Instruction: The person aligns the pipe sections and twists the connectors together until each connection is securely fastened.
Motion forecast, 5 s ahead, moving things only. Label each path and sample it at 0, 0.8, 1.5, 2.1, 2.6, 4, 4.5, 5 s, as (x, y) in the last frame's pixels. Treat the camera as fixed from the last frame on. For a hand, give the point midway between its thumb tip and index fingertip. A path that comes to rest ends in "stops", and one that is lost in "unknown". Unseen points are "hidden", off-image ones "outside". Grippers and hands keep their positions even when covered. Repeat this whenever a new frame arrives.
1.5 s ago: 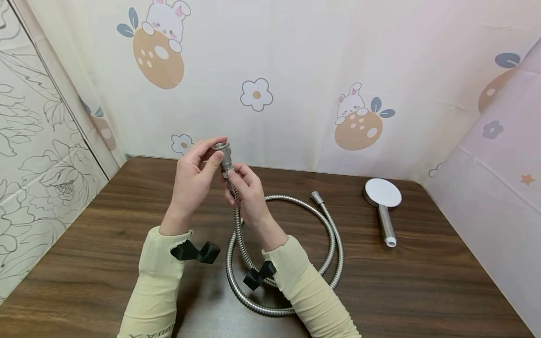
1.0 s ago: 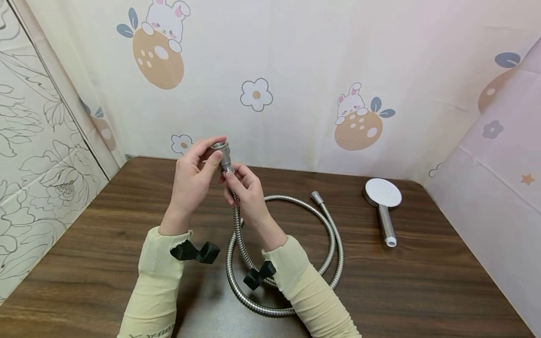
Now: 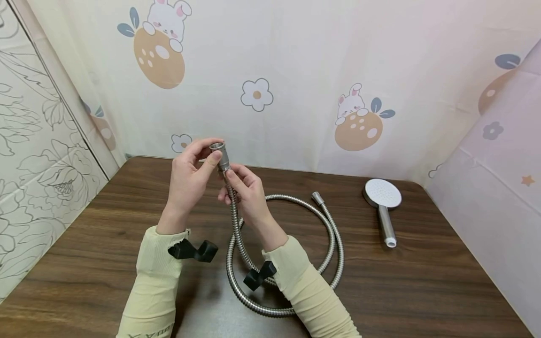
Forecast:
left hand: (229, 147) (229, 146) (222, 143) (216, 141) (210, 140) (204, 142) (204, 145) (203, 147)
right hand: (231, 170) (228, 172) (222, 175) (222, 187) (222, 206) (230, 234) stops

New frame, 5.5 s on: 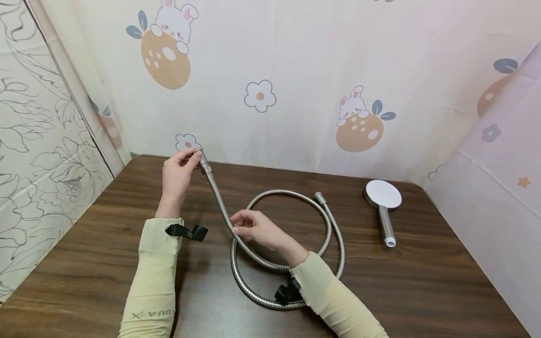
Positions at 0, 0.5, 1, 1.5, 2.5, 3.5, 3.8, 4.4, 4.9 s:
left hand: (206, 150) (215, 154) (214, 164) (215, 170) (212, 186) (209, 191) stops
right hand: (237, 229) (241, 230) (241, 233) (238, 237) (236, 240) (239, 242) (239, 243) (244, 247) (258, 231)

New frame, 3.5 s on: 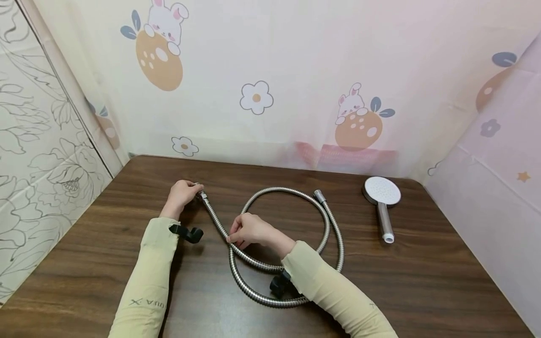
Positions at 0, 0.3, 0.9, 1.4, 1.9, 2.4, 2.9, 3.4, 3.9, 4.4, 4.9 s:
left hand: (207, 190) (205, 192) (206, 192) (205, 189) (203, 189) (213, 181) (222, 184) (237, 188) (256, 193) (269, 198) (280, 201)
right hand: (237, 241) (236, 242) (241, 245) (255, 230) (279, 220) (302, 217) (316, 217) (333, 215) (346, 214) (363, 207) (376, 204)

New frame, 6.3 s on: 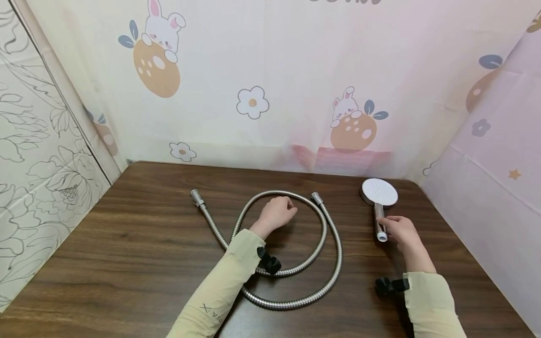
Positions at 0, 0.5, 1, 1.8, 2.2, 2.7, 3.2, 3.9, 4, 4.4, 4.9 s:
left hand: (303, 210) (309, 213) (319, 213) (328, 205) (331, 203) (332, 205) (334, 204) (336, 204) (336, 204) stops
right hand: (392, 220) (383, 221) (377, 217) (373, 217) (372, 217) (371, 217) (370, 217) (368, 215) (368, 215) (370, 214) (369, 209)

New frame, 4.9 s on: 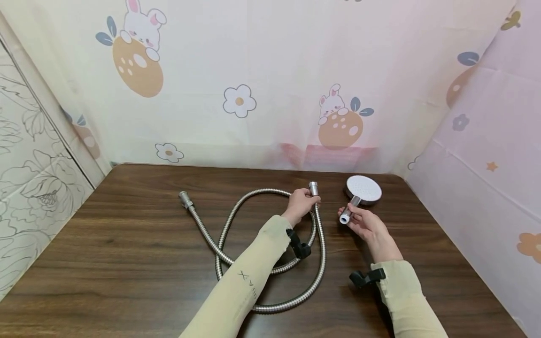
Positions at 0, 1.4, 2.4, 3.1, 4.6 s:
white and chrome shower head: (358, 196) (359, 177) (360, 166) (368, 162) (364, 150)
left hand: (328, 198) (329, 202) (334, 207) stops
right hand: (357, 205) (349, 188) (350, 181) (351, 175) (349, 171)

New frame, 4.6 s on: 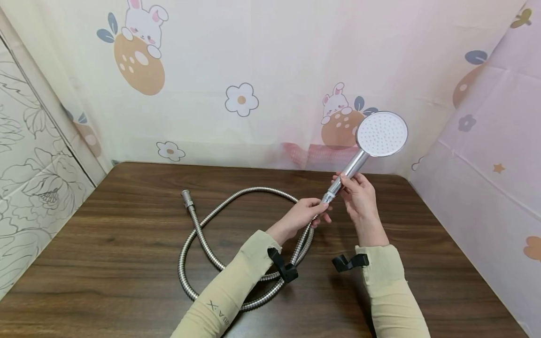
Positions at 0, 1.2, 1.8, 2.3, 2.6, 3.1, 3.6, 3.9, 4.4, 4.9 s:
left hand: (340, 209) (337, 202) stops

